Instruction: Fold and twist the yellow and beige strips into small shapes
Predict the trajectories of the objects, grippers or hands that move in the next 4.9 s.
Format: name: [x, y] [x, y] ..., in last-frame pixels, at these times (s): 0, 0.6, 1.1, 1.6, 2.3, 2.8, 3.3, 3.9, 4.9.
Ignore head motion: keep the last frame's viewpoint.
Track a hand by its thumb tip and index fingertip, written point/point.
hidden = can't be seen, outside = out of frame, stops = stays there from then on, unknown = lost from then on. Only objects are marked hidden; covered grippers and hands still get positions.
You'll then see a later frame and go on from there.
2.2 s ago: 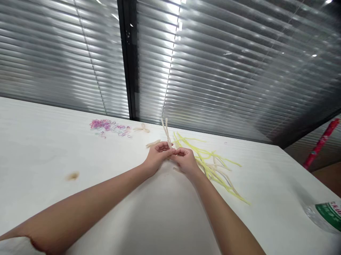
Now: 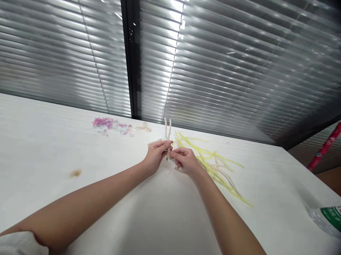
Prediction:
beige pipe cleaner: [168, 140] [177, 142] [180, 145] [179, 146] [179, 145] [178, 146] [179, 146] [177, 145] [175, 145]
left hand: [172, 142]/[174, 144] [177, 147]/[177, 153] [178, 149]/[179, 155] [177, 148]/[180, 154] [177, 148]/[180, 149] [178, 149]/[178, 151] [178, 150]/[178, 151] [176, 146]/[176, 148] [172, 140]/[172, 143]
right hand: [170, 153]/[172, 156] [178, 146]/[177, 145] [179, 145]/[178, 146] [179, 144]/[181, 148] [179, 144]/[179, 144] [179, 144]/[179, 146] [180, 145]/[181, 145] [181, 147]/[176, 142] [178, 148]/[176, 140]

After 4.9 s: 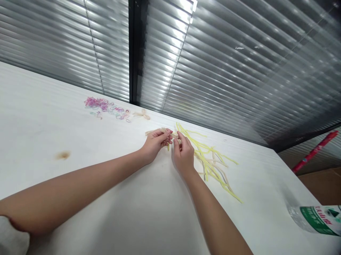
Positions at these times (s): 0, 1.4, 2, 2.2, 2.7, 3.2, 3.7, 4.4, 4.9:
right hand: [176, 140]/[176, 131] [179, 140]/[176, 133] [178, 140]/[173, 139] [178, 141]/[172, 142] [177, 141]/[173, 145] [174, 141]/[172, 141] [173, 141]/[171, 136] [172, 143]/[168, 143] [173, 142]/[169, 144]

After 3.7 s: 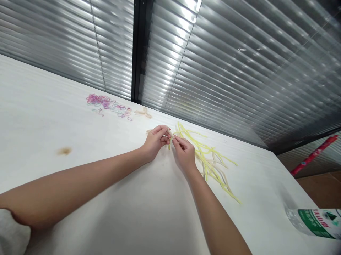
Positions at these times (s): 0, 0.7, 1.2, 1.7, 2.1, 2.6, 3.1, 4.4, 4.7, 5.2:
left hand: [170, 127]/[169, 131] [171, 129]/[170, 133] [173, 131]/[170, 135] [176, 136]/[170, 139] [177, 136]/[170, 139] [177, 140]/[174, 139] [176, 138]/[175, 138] [174, 132]/[170, 135] [174, 133]/[171, 136] [173, 133]/[167, 138]
right hand: [174, 140]/[172, 135] [173, 143]/[169, 142] [174, 142]/[170, 143] [174, 140]/[171, 144] [174, 140]/[170, 141] [176, 139]/[171, 144] [175, 139]/[173, 148] [175, 141]/[171, 142] [175, 142]/[173, 144] [173, 143]/[173, 146]

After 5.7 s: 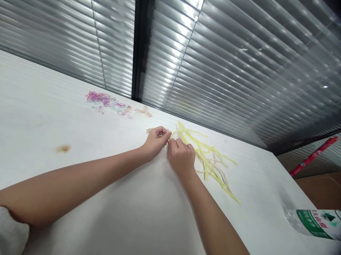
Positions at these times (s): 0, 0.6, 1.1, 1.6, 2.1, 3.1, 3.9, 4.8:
beige pipe cleaner: [169, 140] [168, 136] [166, 133] [166, 120] [164, 128] [170, 132] [169, 133] [159, 129]
folded beige pipe cleaner: [149, 130] [149, 130] [149, 130] [149, 130] [153, 131] [162, 135] [161, 133] [151, 129]
left hand: [173, 132]/[168, 136] [171, 128]/[166, 131] [166, 126]/[164, 128] [163, 119]/[157, 117] [164, 130]/[162, 126] [171, 135]/[172, 136] [170, 134]/[169, 133] [158, 134]/[160, 130]
right hand: [171, 142]/[173, 147] [170, 140]/[173, 141] [170, 138]/[169, 142] [172, 134]/[176, 126] [170, 139]/[169, 135] [172, 137]/[170, 135] [173, 137]/[171, 135] [173, 137]/[174, 131]

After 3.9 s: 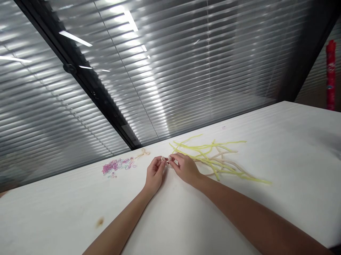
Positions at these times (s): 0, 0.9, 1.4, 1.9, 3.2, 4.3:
beige pipe cleaner: [165, 160] [157, 162] hidden hidden hidden hidden
folded beige pipe cleaner: [165, 162] [156, 164] hidden hidden hidden hidden
yellow pipe cleaner: hidden hidden hidden hidden [180, 148] [165, 138]
left hand: [166, 161]/[166, 159] [157, 167]/[159, 162] unknown
right hand: [171, 161]/[169, 161] [171, 161]/[169, 155] [173, 163]/[169, 160] [173, 162]/[170, 160] [182, 149]/[179, 150] [182, 151]/[179, 151]

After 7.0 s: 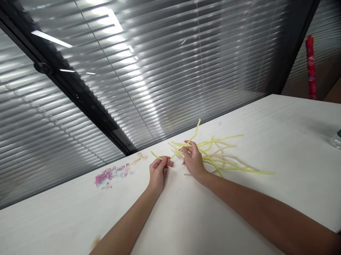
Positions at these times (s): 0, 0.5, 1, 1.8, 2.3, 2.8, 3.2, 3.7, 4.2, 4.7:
yellow pipe cleaner: [180, 150] [180, 151] [180, 153] [180, 155] [180, 156] [171, 158] [165, 157] [163, 158] stops
left hand: [166, 157]/[169, 158] [166, 157]/[169, 159] [170, 160]/[169, 157] [177, 164]/[174, 160] [170, 158]/[170, 157] [165, 156]/[168, 157] [165, 156]/[167, 156] [161, 154]/[162, 155] stops
right hand: [183, 147]/[184, 143] [184, 146]/[184, 143] [183, 147]/[183, 146] [183, 147]/[181, 147] [182, 149]/[179, 143] [176, 159]/[170, 150] [174, 163]/[167, 157] [172, 163]/[167, 156] [170, 166]/[167, 161] [171, 166]/[169, 166]

